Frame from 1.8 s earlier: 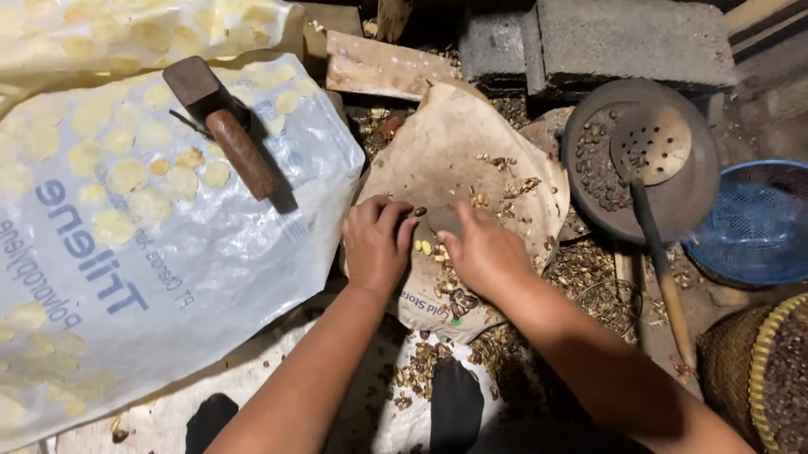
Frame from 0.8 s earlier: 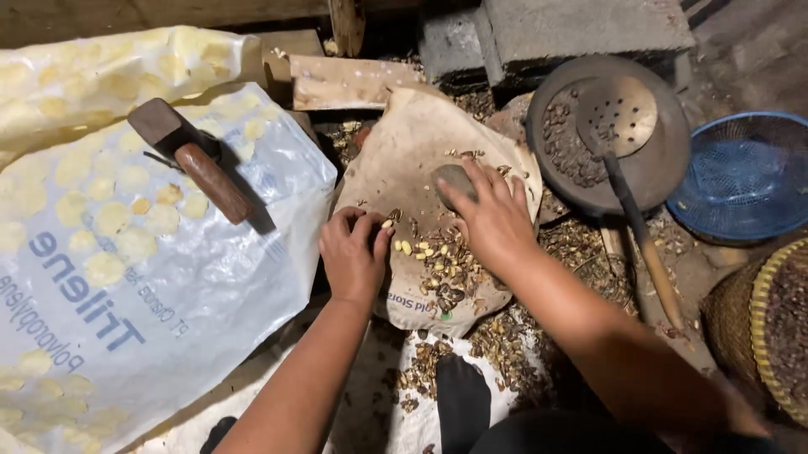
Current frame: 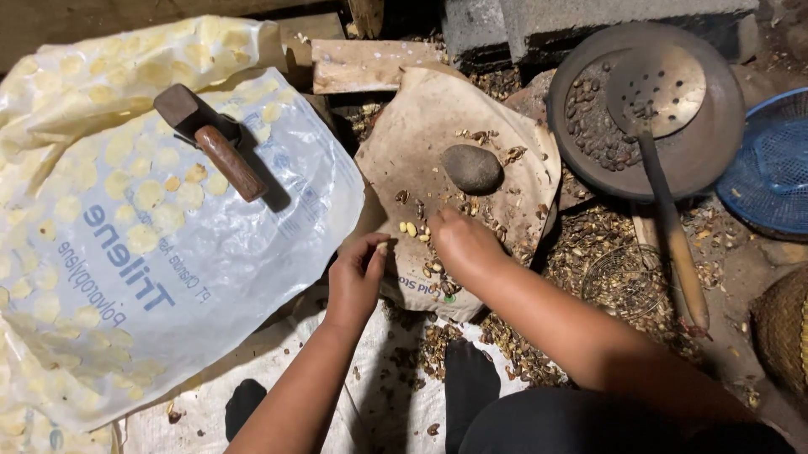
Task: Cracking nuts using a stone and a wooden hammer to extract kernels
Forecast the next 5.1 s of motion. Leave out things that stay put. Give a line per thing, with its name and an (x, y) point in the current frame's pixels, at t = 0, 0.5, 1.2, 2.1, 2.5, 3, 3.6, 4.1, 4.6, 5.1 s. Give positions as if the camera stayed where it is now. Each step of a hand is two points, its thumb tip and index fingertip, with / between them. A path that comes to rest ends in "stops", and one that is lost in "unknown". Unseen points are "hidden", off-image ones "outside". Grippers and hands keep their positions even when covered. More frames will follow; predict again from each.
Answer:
hammer with wooden handle: (207, 137) (207, 137) (207, 137) (207, 137) (207, 137) (207, 137) (207, 137) (207, 137) (207, 137) (221, 98)
handful of pale nut kernels: (413, 230) (413, 230) (413, 230) (413, 230) (413, 230) (403, 239) (389, 252) (398, 259) (187, 154) (160, 182)
left hand: (381, 250)/(386, 238) (395, 254)/(392, 260) (434, 285)/(443, 274) (436, 251)/(435, 245) (399, 241)/(395, 215) (403, 240)/(401, 230) (387, 227)/(400, 229) (378, 237)/(401, 229) (200, 155)/(216, 145) (14, 288)/(24, 266)
right hand: (440, 235)/(437, 230) (435, 231)/(426, 225) (460, 253)/(449, 246) (454, 248)/(448, 243) (485, 228)/(476, 216) (424, 250)/(421, 244) (455, 283)/(453, 277) (432, 249)/(428, 242) (285, 171)/(278, 163) (222, 117)/(249, 94)

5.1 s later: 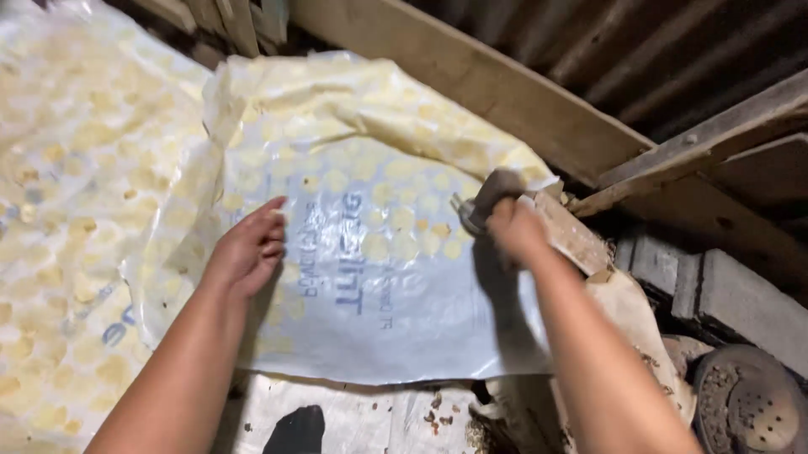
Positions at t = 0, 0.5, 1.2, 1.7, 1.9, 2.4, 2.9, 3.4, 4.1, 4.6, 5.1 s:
hammer with wooden handle: (500, 208) (451, 206) (404, 174) (404, 205) (413, 179) (388, 220) (384, 233) (404, 186) (414, 142) (392, 174) (374, 226)
handful of pale nut kernels: (451, 239) (375, 208) (282, 212) hidden hidden hidden hidden (270, 231) hidden hidden hidden
left hand: (274, 214)/(282, 198) (375, 214)/(377, 210) (269, 189)/(286, 189) (355, 247)/(359, 236) (364, 237)/(366, 231) (308, 228)/(317, 226) (310, 214)/(321, 209) (272, 207)/(285, 202) (355, 223)/(356, 218) (339, 228)/(344, 230) (287, 227)/(298, 225)
right hand: (490, 218)/(509, 216) (440, 229)/(458, 226) (403, 203)/(417, 194) (404, 228)/(424, 210) (403, 216)/(424, 204) (392, 247)/(403, 238) (385, 258)/(408, 230) (398, 217)/(419, 197) (392, 166)/(414, 151) (390, 213)/(409, 198) (385, 252)/(400, 223)

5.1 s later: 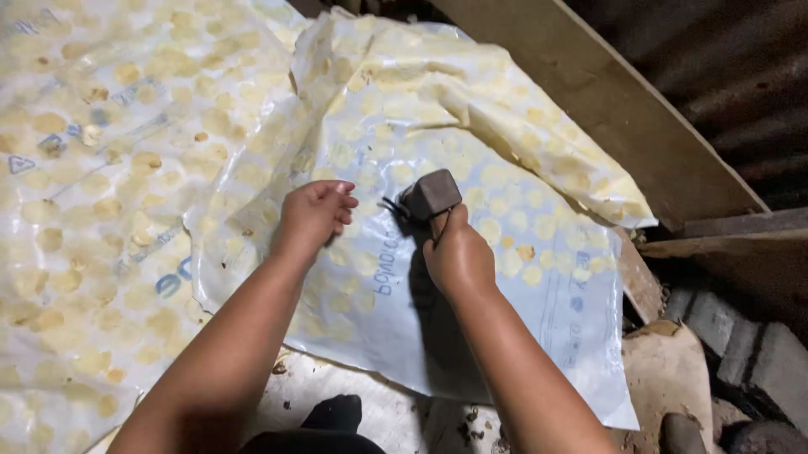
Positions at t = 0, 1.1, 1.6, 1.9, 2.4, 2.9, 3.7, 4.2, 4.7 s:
hammer with wooden handle: (434, 209) (519, 147) (412, 215) (406, 211) (524, 194) (437, 218) (542, 313) (547, 318) (547, 318)
white plastic sheet printed Trilene with flattened chips: (417, 224) (417, 224) (417, 224) (417, 224) (417, 224) (417, 224) (414, 187) (444, 204) (479, 223)
left hand: (339, 188)/(349, 187) (393, 207)/(392, 201) (315, 201)/(323, 185) (322, 234)/(339, 215) (406, 237)/(398, 241) (298, 189)/(303, 171) (347, 155)/(360, 131) unknown
right hand: (439, 240)/(462, 213) (494, 204)/(522, 193) (415, 252)/(435, 231) (412, 247)/(432, 222) (500, 235)/(533, 228) (437, 260)/(455, 246) (515, 342)/(541, 315) (576, 411)/(593, 401) outside/(609, 440)

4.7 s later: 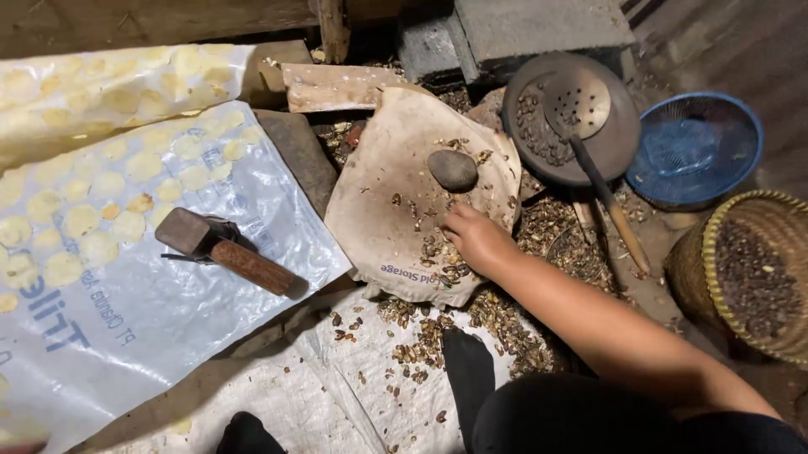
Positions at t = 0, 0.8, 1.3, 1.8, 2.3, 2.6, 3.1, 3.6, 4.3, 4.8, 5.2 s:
handful of pale nut kernels: hidden hidden hidden (442, 247) (440, 239) (445, 238) (447, 249) (405, 248) (417, 243) (426, 240) (436, 242)
left hand: outside/(64, 400) (441, 233)/(453, 220) (429, 231)/(431, 228) (460, 244)/(457, 236) (439, 236)/(440, 236) (446, 237)/(443, 232) (450, 251)/(445, 246) (413, 249)/(413, 244) (442, 262)/(432, 254) (430, 244)/(428, 242) (433, 244)/(433, 243)
right hand: (449, 236)/(443, 226) (482, 230)/(492, 230) (479, 221)/(472, 215) (463, 224)/(472, 248) (456, 239)/(457, 234) (460, 240)/(458, 242) (466, 247)/(453, 259) (481, 224)/(480, 236) (465, 237)/(464, 236) (459, 243)/(451, 238) (452, 247)/(445, 241)

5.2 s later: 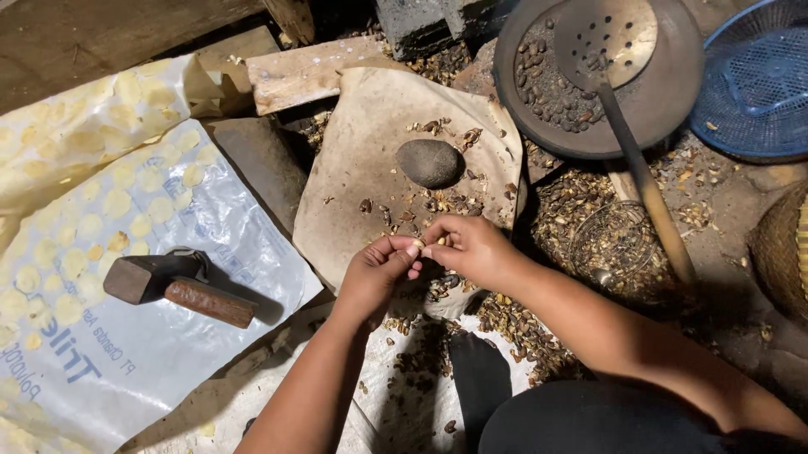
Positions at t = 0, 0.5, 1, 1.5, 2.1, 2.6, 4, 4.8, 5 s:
hammer with wooden handle: (175, 289) (175, 289) (175, 289) (175, 289) (175, 289) (175, 289) (201, 171) (154, 157) (176, 176)
handful of pale nut kernels: (418, 247) (417, 249) (415, 252) (433, 241) (434, 251) hidden (181, 230) (167, 216) (163, 213)
left hand: (415, 249)/(419, 245) (417, 248)/(425, 253) (404, 234)/(419, 226) (405, 223)/(453, 200) (404, 226)/(443, 212) (138, 162)/(142, 141) (174, 228)/(181, 220) (173, 185)/(173, 175) (158, 218)/(164, 201)
right hand: (436, 253)/(428, 246) (436, 251)/(435, 255) (446, 216)/(436, 216) (494, 188)/(480, 176) (474, 209)/(462, 195) (338, 146)/(312, 145) (223, 195)/(246, 173) (178, 192)/(197, 193) (208, 204)/(222, 192)

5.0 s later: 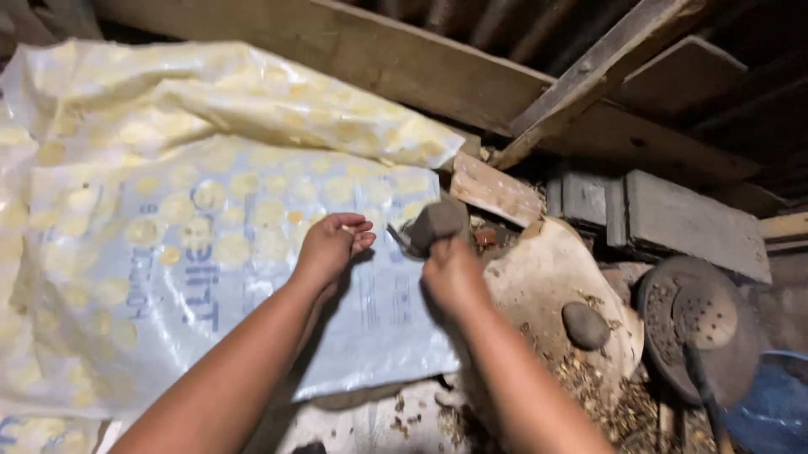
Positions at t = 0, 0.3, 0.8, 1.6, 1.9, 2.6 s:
hammer with wooden handle: (437, 237) (451, 229) (489, 209) (438, 231) (468, 192) (444, 208)
white plastic sheet printed Trilene with flattened chips: (208, 246) (208, 246) (208, 246) (225, 239) (234, 237) (231, 233)
left hand: (350, 234)/(357, 221) (366, 240)/(375, 235) (403, 242)/(411, 213) (382, 293)/(386, 286) stops
right hand: (429, 266)/(442, 264) (437, 255)/(481, 235) (463, 239)/(470, 226) (432, 261)/(448, 255) (464, 220)/(474, 216) (432, 238)/(448, 234)

